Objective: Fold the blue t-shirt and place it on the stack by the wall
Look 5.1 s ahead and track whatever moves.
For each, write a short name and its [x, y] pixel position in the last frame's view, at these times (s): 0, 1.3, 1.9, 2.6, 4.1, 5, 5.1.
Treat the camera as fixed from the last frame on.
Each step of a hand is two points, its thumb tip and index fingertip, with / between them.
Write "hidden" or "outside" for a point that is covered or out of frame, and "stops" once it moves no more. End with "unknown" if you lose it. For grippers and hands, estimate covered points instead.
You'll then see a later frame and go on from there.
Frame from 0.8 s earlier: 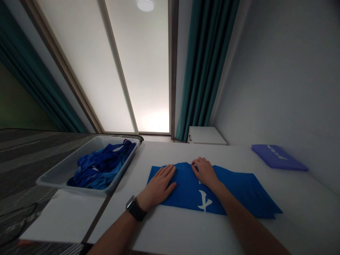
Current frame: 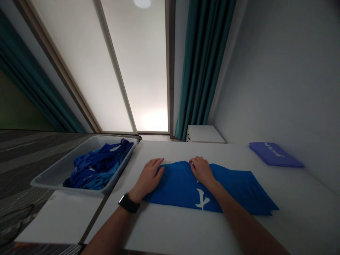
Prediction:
left hand: [163, 169]/[166, 160] [150, 168]/[153, 167] [150, 166]/[151, 168] [151, 167]/[144, 175] [151, 167]/[144, 174] [151, 168]/[148, 172] [151, 168]/[148, 170]
right hand: [191, 163]/[189, 164] [156, 197]/[149, 187] [149, 207]/[145, 197] [152, 195]/[148, 195] [146, 189]/[144, 191] [140, 198]/[143, 192] [139, 202]/[143, 194]

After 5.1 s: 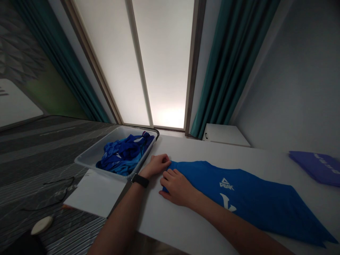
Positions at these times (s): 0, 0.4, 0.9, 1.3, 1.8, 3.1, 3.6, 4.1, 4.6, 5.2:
blue t-shirt with white logo: [227, 193] [227, 193] [228, 193] [228, 193] [226, 190] [218, 188] stops
left hand: [171, 162]/[168, 165] [171, 161]/[169, 163] [171, 156]/[171, 157] [189, 182]/[191, 167] [185, 185]/[190, 169] [178, 184]/[183, 168] [203, 184]/[204, 167] [200, 181]/[199, 164] [202, 180]/[201, 165] [246, 178]/[248, 174]
right hand: [160, 193]/[163, 186] [165, 191]/[165, 188] [189, 182]/[183, 176] [199, 161]/[196, 160] [197, 160]/[197, 160] [215, 183]/[209, 171] [222, 184]/[218, 169] [233, 178]/[231, 166] [257, 172]/[245, 165] [286, 185]/[271, 176]

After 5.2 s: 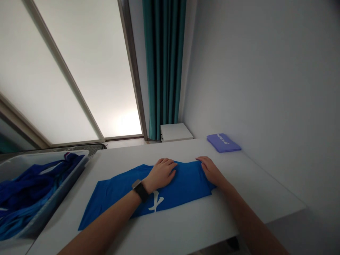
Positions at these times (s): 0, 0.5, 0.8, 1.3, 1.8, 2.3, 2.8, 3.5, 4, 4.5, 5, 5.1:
left hand: [176, 171]/[179, 166] [185, 162]/[184, 162] [187, 164]/[184, 164] [197, 168]/[197, 166] [195, 164]/[195, 163] [194, 162]/[194, 159] [188, 161]/[190, 160] [184, 161]/[185, 161] [185, 161]/[184, 162] [196, 163]/[193, 161] stops
right hand: [202, 164]/[196, 160] [209, 180]/[202, 175] [209, 179]/[201, 174] [211, 180]/[204, 176] [217, 189]/[210, 191] [209, 186]/[210, 189] [211, 187]/[211, 190] [199, 170]/[202, 175] [200, 170]/[202, 174] [210, 174]/[204, 173] [207, 195]/[201, 179] [209, 193]/[203, 178]

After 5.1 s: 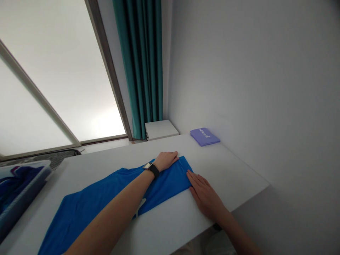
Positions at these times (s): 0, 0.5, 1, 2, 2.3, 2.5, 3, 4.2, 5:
left hand: [179, 158]/[175, 158] [178, 157]/[174, 158] [178, 158]/[175, 159] [115, 174]/[114, 175] [111, 177]/[112, 177] [110, 174]/[111, 175] [107, 176]/[110, 172] [135, 189]/[136, 173] [112, 187]/[114, 173]
right hand: [192, 187]/[186, 173] [192, 178]/[191, 180] [183, 182]/[178, 172] [160, 159]/[160, 159] [161, 160]/[162, 161] [161, 159]/[160, 160] [164, 158]/[163, 155] [139, 183]/[138, 170] [153, 172]/[153, 162]

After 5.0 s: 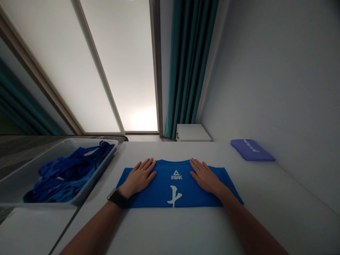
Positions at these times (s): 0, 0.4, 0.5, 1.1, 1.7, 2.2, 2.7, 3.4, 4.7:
left hand: [156, 172]/[157, 162] [139, 161]/[140, 161] [138, 162]/[139, 163] [141, 167]/[143, 165] [143, 166]/[146, 163] [146, 165]/[148, 161] [162, 162]/[163, 160] [157, 191]/[166, 188] [125, 199]/[131, 197]
right hand: [191, 171]/[189, 161] [215, 160]/[209, 159] [215, 161]/[209, 162] [208, 165]/[208, 167] [207, 164]/[204, 162] [203, 165]/[204, 165] [190, 161]/[190, 160] [204, 189]/[199, 190] [231, 198]/[222, 195]

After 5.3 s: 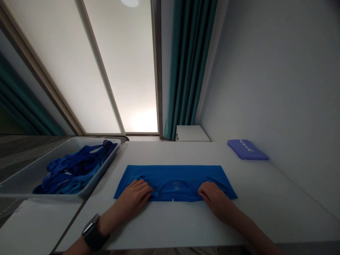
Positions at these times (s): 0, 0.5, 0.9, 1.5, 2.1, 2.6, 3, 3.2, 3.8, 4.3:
left hand: [150, 192]/[152, 194] [147, 173]/[150, 172] [133, 188]/[140, 183] [136, 174]/[137, 174] [139, 168]/[137, 171] [140, 162]/[139, 166] [141, 164]/[139, 167] [140, 165]/[139, 168] [138, 164]/[137, 167] [136, 164]/[137, 167]
right hand: [201, 192]/[200, 197] [199, 168]/[195, 169] [216, 189]/[209, 185] [214, 176]/[211, 179] [202, 178]/[197, 179] [198, 160]/[195, 162] [213, 160]/[211, 165] [210, 163]/[211, 168] [209, 165]/[209, 168] [210, 164]/[208, 166]

